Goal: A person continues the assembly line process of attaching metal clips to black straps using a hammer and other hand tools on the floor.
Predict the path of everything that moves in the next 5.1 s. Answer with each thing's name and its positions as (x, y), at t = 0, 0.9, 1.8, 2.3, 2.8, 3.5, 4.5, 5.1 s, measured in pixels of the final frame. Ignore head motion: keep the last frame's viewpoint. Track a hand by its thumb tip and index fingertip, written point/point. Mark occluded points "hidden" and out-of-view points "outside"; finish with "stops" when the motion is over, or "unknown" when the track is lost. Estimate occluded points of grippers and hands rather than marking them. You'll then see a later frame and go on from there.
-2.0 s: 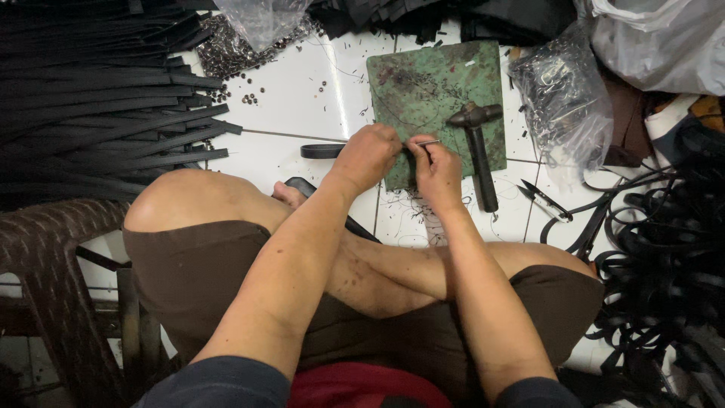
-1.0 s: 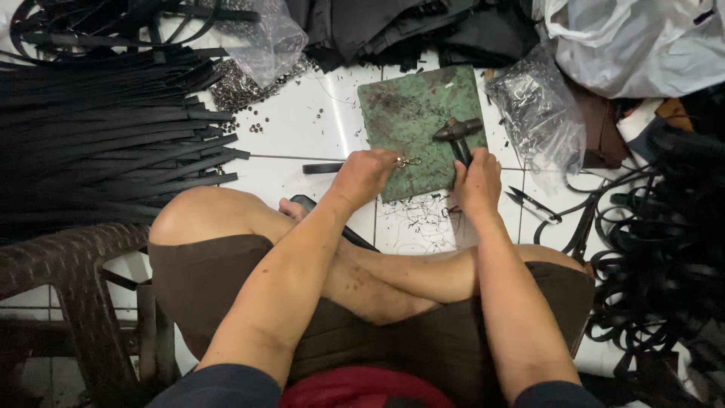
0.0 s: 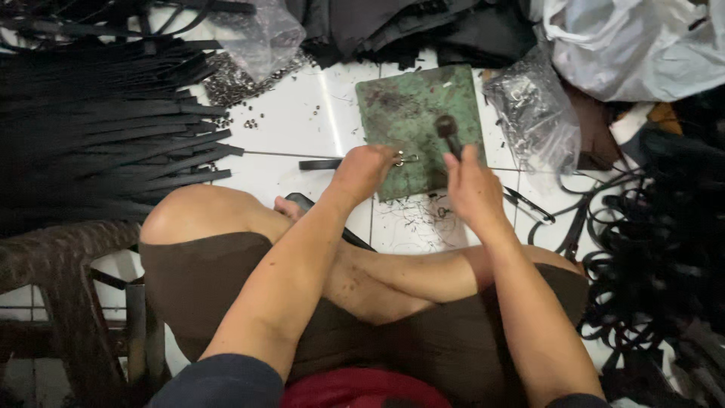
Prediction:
hammer with dark handle: (453, 145) (472, 160) stops
black looped strap with metal clip: (335, 164) (378, 188) (273, 111) outside hidden hidden hidden hidden
black strap: hidden hidden hidden hidden hidden (186, 127) (334, 196) (324, 201)
thin metal punch: (399, 154) (465, 215) (417, 221) (415, 202) (408, 214) hidden (414, 229) (414, 229)
left hand: (392, 161)/(395, 159) (454, 203)/(447, 203) (267, 9)/(264, 9) outside (25, 61)/(37, 77) (174, 145)/(170, 138) (436, 221)/(435, 226) (443, 200)/(448, 214)
right hand: (445, 157)/(458, 165) (448, 188)/(439, 190) (418, 230)/(422, 247) (416, 213)/(423, 234) (412, 224)/(414, 222) (400, 220)/(404, 213) (532, 208)/(537, 202) (501, 204)/(506, 192)

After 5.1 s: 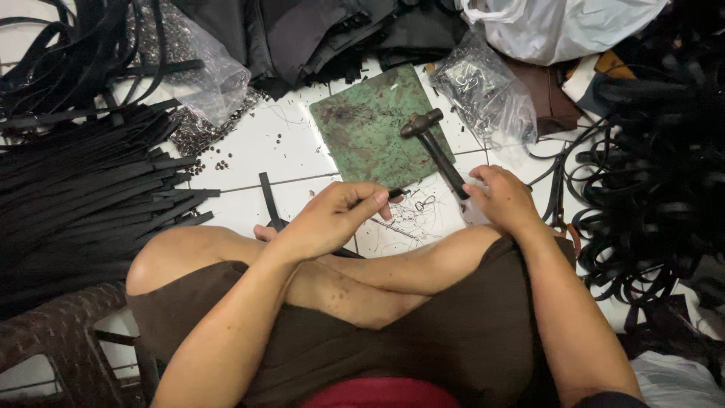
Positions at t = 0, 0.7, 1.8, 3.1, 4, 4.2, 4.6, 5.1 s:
black strap: (275, 219) (276, 224) (363, 180) (408, 169) (412, 171) (414, 168) (392, 183) (389, 194)
metal swivel clip: hidden hidden hidden hidden (509, 123) (510, 119) (419, 178) (415, 190)
left hand: (385, 194)/(396, 207) (378, 199)/(385, 198) (346, 175)/(368, 145) (400, 175)/(402, 182) (402, 177)/(407, 178) (404, 177)/(409, 175) (378, 191)/(385, 186) (376, 200)/(385, 199)
right hand: (470, 187)/(474, 175) (558, 236)/(564, 219) (365, 193)/(366, 184) (486, 138)/(489, 135) (508, 126)/(511, 126) (509, 132)/(510, 124) (428, 179)/(420, 177) (418, 185)/(410, 189)

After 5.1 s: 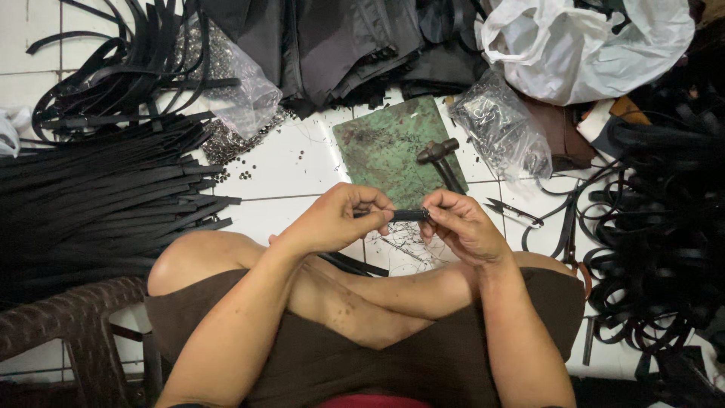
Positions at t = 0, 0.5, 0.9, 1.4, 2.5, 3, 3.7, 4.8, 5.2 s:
black strap: (401, 215) (408, 215) (385, 214) (383, 213) (347, 202) (302, 200) (326, 202) (312, 207) (312, 208)
metal swivel clip: (427, 213) (417, 219) (410, 216) (413, 213) (442, 201) (379, 195) stops
left hand: (388, 220)/(397, 220) (400, 220)/(405, 219) (400, 217)/(397, 217) (395, 218)/(399, 220) (265, 208)/(270, 200) (231, 213)/(249, 209) (343, 203)/(349, 197) (355, 190)/(357, 191) (362, 194)/(363, 194)
right hand: (430, 209)/(422, 212) (421, 214)/(411, 211) (412, 215)/(402, 208) (412, 214)/(408, 213) (432, 202)/(432, 200) (370, 195)/(374, 199) (375, 197)/(381, 193) (377, 197)/(376, 196) (376, 196)/(374, 195)

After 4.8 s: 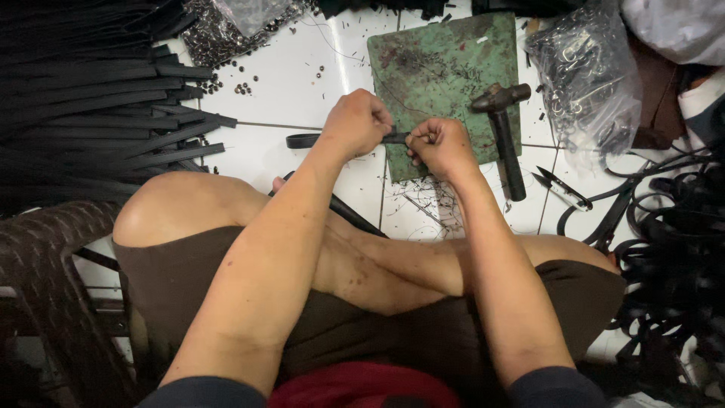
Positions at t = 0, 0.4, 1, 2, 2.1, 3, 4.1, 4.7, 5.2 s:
thin metal punch: (424, 211) (424, 211) (424, 211) (424, 211) (424, 211) (439, 132) hidden hidden (457, 135)
left hand: (386, 129)/(388, 130) (394, 135)/(395, 135) (393, 134)/(393, 138) (394, 141)/(391, 144) stops
right hand: (410, 141)/(409, 139) (411, 140)/(408, 138) (413, 141)/(408, 140) (420, 146)/(437, 140) (431, 170)/(442, 169) (439, 133)/(437, 128) (408, 148)/(414, 136) (410, 148)/(415, 135) (446, 137)/(456, 114)

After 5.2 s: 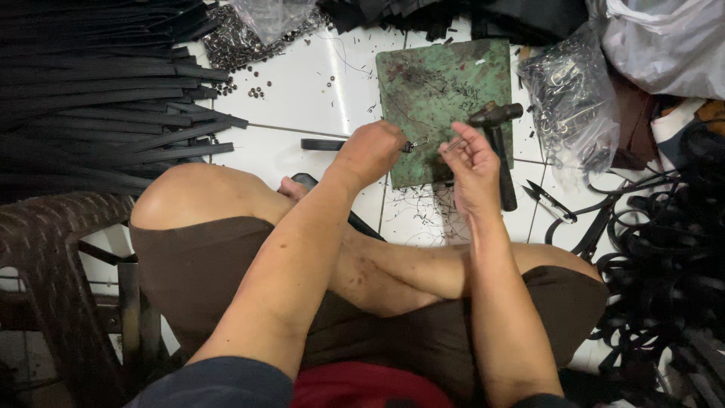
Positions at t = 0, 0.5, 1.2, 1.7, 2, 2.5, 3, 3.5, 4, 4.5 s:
hammer with dark handle: (500, 148) (500, 148) (500, 148) (500, 148) (500, 148) (500, 148) (500, 148) (496, 139) (441, 161) (469, 139)
thin metal punch: (455, 145) (435, 143) (432, 141) (431, 142) (428, 142) (420, 143) stops
left hand: (396, 150)/(394, 152) (394, 150)/(394, 152) (395, 153)/(401, 129) (394, 153)/(400, 130) (394, 152)/(399, 129) (392, 152)/(400, 129) (418, 144)/(425, 137) (408, 147)/(417, 142) (405, 151)/(402, 151) (406, 147)/(410, 145)
right hand: (446, 147)/(455, 126) (425, 138)/(419, 138) (422, 138)/(415, 141) (423, 138)/(415, 142) (417, 139)/(413, 144) (409, 141)/(408, 145) (409, 147)/(408, 149) (490, 152)/(503, 149) (437, 180)/(450, 189) (458, 157)/(469, 168)

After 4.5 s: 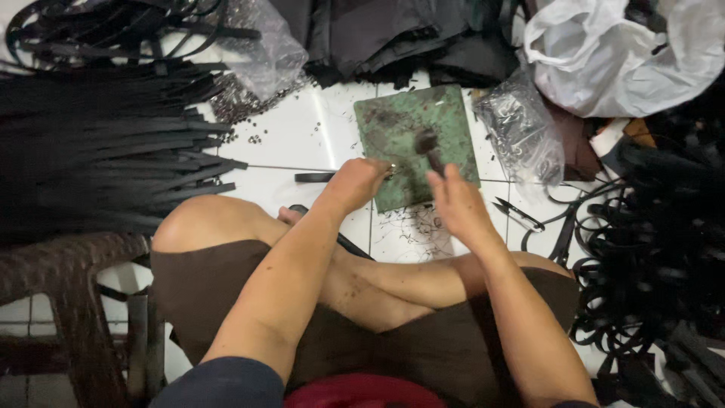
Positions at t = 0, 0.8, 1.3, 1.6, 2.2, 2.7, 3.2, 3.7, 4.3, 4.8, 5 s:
hammer with dark handle: (435, 161) (461, 177) stops
black strap: (331, 177) (348, 169) (351, 219) (371, 207) (259, 115) outside hidden hidden hidden hidden hidden
metal swivel clip: hidden (414, 165) (462, 219) (464, 228) (196, 32) hidden hidden hidden hidden hidden hidden
thin metal punch: (393, 168) (405, 191) (419, 196) (427, 199) (445, 205) (425, 198) (421, 196) (424, 186) (419, 173) stops
black strap: hidden hidden hidden hidden hidden hidden hidden hidden (125, 122) (258, 189) (379, 202)
left hand: (385, 174)/(389, 172) (394, 179)/(391, 172) (437, 233)/(436, 230) (441, 235)/(445, 228) (214, 50)/(212, 55) outside (80, 72)/(92, 79) (155, 141)/(148, 127) (120, 143)/(118, 138) (256, 207)/(253, 210) (370, 215)/(376, 208)
right hand: (427, 176)/(439, 185) (401, 204)/(397, 193) (434, 224)/(425, 224) (432, 221)/(426, 228) (442, 215)/(437, 219) (427, 213)/(426, 219) (424, 211)/(424, 213) (422, 200)/(428, 199) (422, 183)/(424, 186) (420, 185)/(424, 182) (423, 187)/(430, 182)

